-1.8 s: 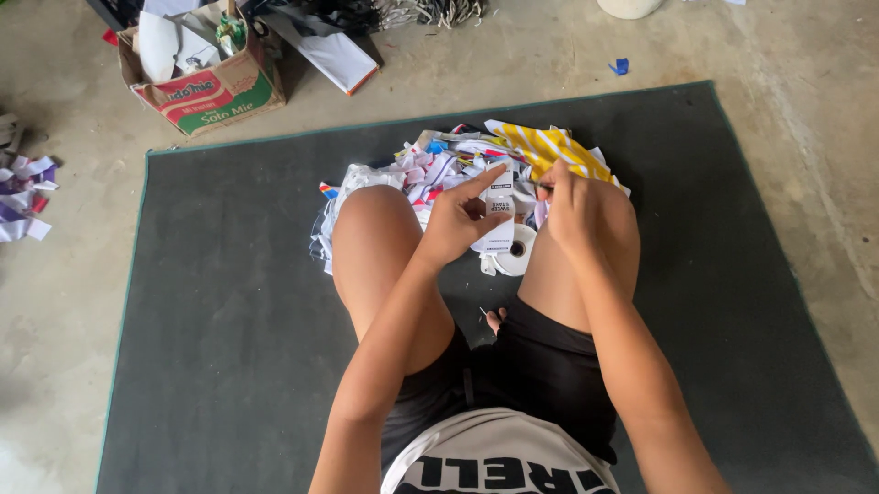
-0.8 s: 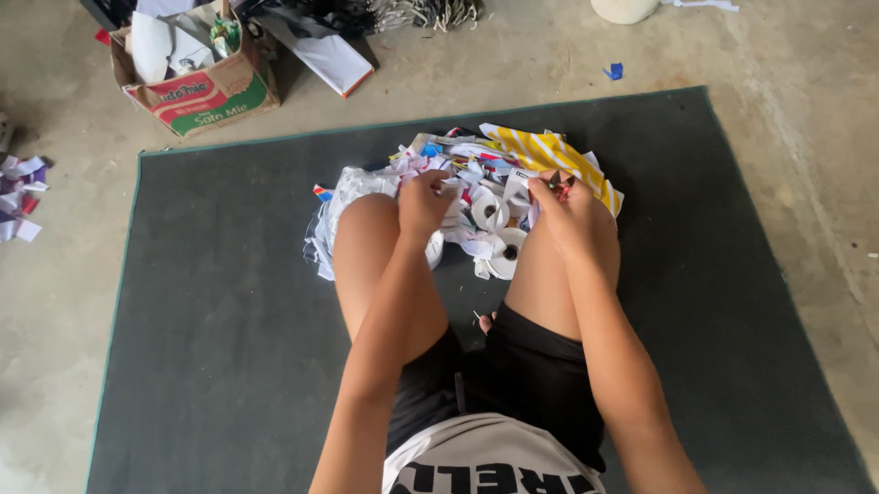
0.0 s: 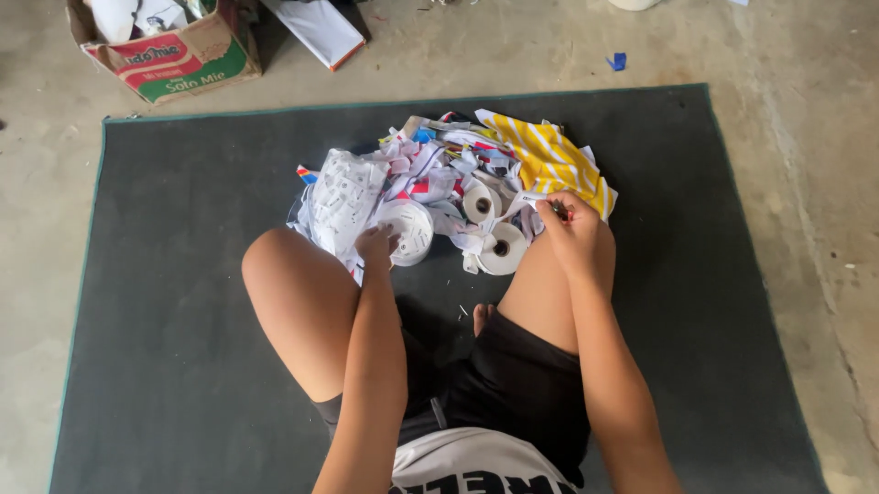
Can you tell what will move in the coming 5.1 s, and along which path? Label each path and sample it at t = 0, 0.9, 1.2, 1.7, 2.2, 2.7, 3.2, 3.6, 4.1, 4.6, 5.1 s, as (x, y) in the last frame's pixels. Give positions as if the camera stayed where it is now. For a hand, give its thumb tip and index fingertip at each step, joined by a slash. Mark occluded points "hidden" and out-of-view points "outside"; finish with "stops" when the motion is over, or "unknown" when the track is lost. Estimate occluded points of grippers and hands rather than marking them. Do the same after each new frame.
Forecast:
small red-handled thread snips: (560, 210) (532, 198) (520, 212) (511, 242) (534, 209) (524, 218) (520, 218) stops
white printed label ribbon: (523, 203) (498, 201) (488, 188) (462, 188) (481, 200) (495, 209) stops
white printed clothing label: hidden hidden hidden (469, 233) (482, 238) (495, 248) stops
left hand: (389, 224)/(379, 226) (479, 208)/(449, 176) (471, 182)/(459, 143) (473, 213)/(446, 159) (490, 225)/(484, 186) (503, 242)/(500, 200) stops
right hand: (540, 201)/(543, 205) (510, 195)/(517, 194) (498, 214)/(502, 217) (491, 252)/(487, 237) (525, 213)/(542, 212) (530, 215)/(537, 225) (524, 211)/(534, 223) stops

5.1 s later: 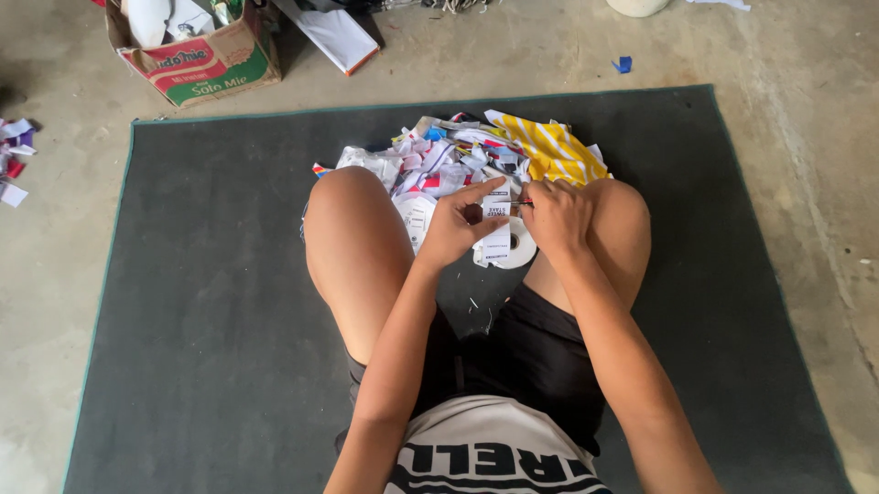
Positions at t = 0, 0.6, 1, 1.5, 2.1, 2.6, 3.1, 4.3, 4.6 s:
small red-handled thread snips: (521, 203) (518, 201) (519, 203) (516, 202) (526, 191) (546, 177) (570, 169) (550, 188) (556, 187)
white printed label ribbon: (497, 192) (498, 192) (499, 192) (500, 191) (490, 188) (505, 190) (516, 181) (505, 195) (510, 194)
white printed clothing label: (496, 229) (497, 229) (498, 230) (497, 233) (487, 228) (490, 231) (433, 228) (409, 237) (397, 236)
left hand: (502, 224)/(501, 183) (503, 224)/(502, 184) (504, 224)/(504, 185) (504, 223)/(502, 185) (498, 220)/(494, 177) (496, 220)/(494, 178) (424, 200)/(422, 198) (402, 235)/(398, 231) (395, 232)/(378, 229)
right hand: (528, 196)/(534, 203) (526, 197)/(535, 206) (529, 200)/(535, 207) (526, 205)/(533, 205) (526, 184)/(539, 199) (512, 186)/(514, 194) (532, 177)/(534, 179) (516, 191)/(518, 195) (519, 189)/(522, 196)

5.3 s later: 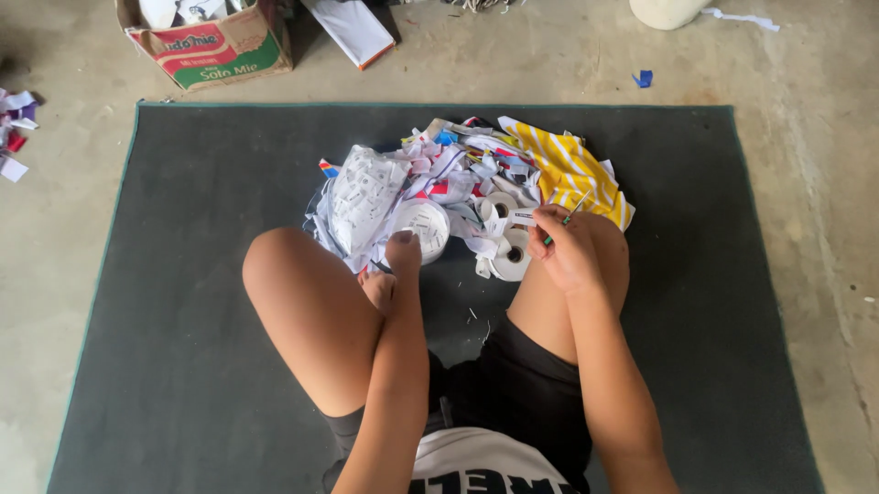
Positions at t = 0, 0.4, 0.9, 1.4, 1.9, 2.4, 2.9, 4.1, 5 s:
small red-handled thread snips: (569, 217) (571, 222) (579, 231) (581, 233) (587, 231) (581, 221) (562, 237) (603, 230) (535, 226)
white printed label ribbon: (521, 217) (520, 228) (519, 234) (524, 236) (528, 229) (536, 219) (506, 228) (559, 267) (478, 198)
left hand: (414, 236)/(410, 234) (439, 225)/(416, 229) (407, 213)/(413, 233) (415, 209)/(418, 222) (438, 206)/(417, 213) (529, 205)/(517, 166) (500, 196)/(489, 160) (541, 286)/(572, 236) (501, 191)/(481, 192)
right hand: (534, 211)/(536, 216) (534, 219)/(536, 227) (537, 235)/(535, 241) (540, 236)/(538, 242) (548, 229)/(547, 235) (550, 219)/(548, 225) (514, 251)/(518, 263) (579, 257)/(584, 265) (512, 238)/(519, 234)

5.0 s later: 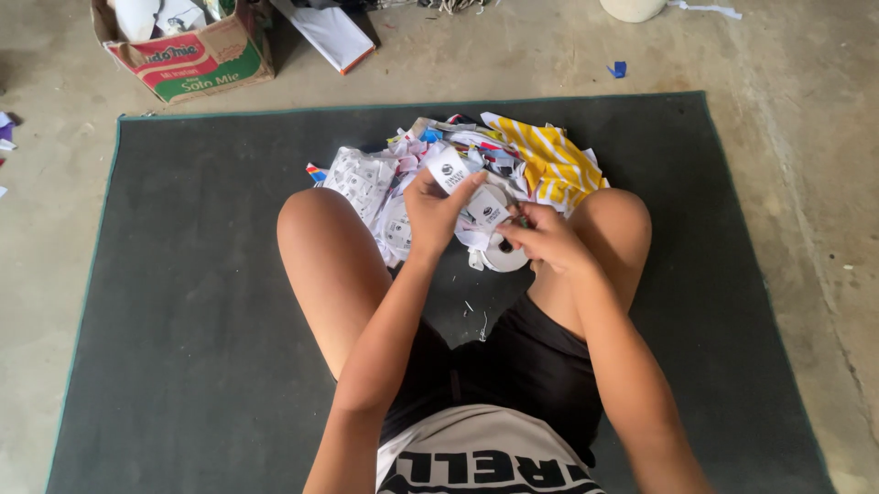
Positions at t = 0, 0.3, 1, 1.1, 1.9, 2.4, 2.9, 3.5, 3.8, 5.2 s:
small red-handled thread snips: (522, 214) (528, 204) (524, 188) (519, 185) (544, 167) (544, 177) (510, 186) (559, 116) hidden (531, 175)
white printed label ribbon: (464, 188) (454, 186) (500, 213) (502, 211) (493, 179) (455, 205) (468, 193) (500, 178) (516, 179) (484, 208)
left hand: (486, 177)/(466, 180) (467, 172)/(444, 163) (515, 221)/(516, 178) (510, 221)/(514, 185) (479, 203)/(471, 207) (460, 163)/(469, 176) (471, 173)/(477, 184) (488, 236)/(465, 182) (485, 243)/(488, 223) (492, 207)/(489, 185)
right hand: (500, 227)/(507, 223) (507, 217)/(516, 218) (507, 198)/(519, 205) (506, 197)/(518, 204) (520, 172)/(519, 175) (523, 177)/(515, 175) (486, 202)/(482, 182) (532, 125)/(537, 132) (503, 136)/(529, 133) (493, 192)/(497, 187)

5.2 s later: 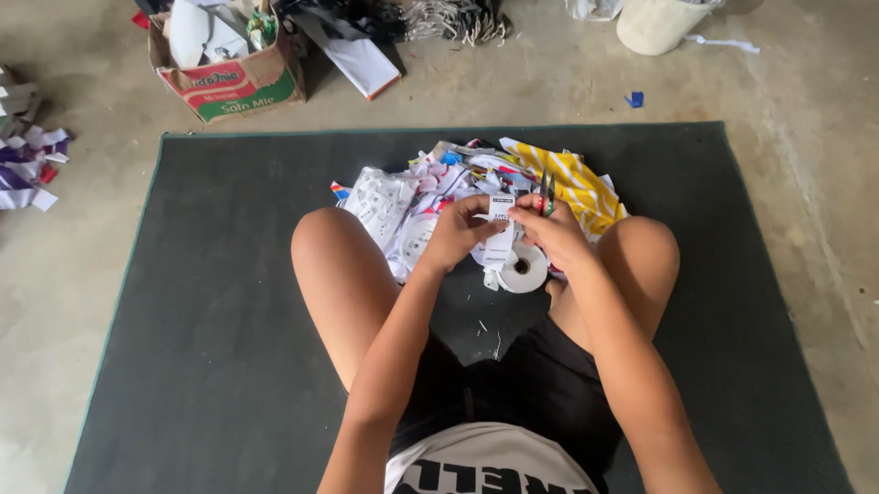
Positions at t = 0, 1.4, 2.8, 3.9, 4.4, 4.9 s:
small red-handled thread snips: (547, 196) (549, 213) (535, 217) stops
right hand: (509, 211)/(513, 207) (537, 211)/(559, 223) (540, 222)/(547, 226) stops

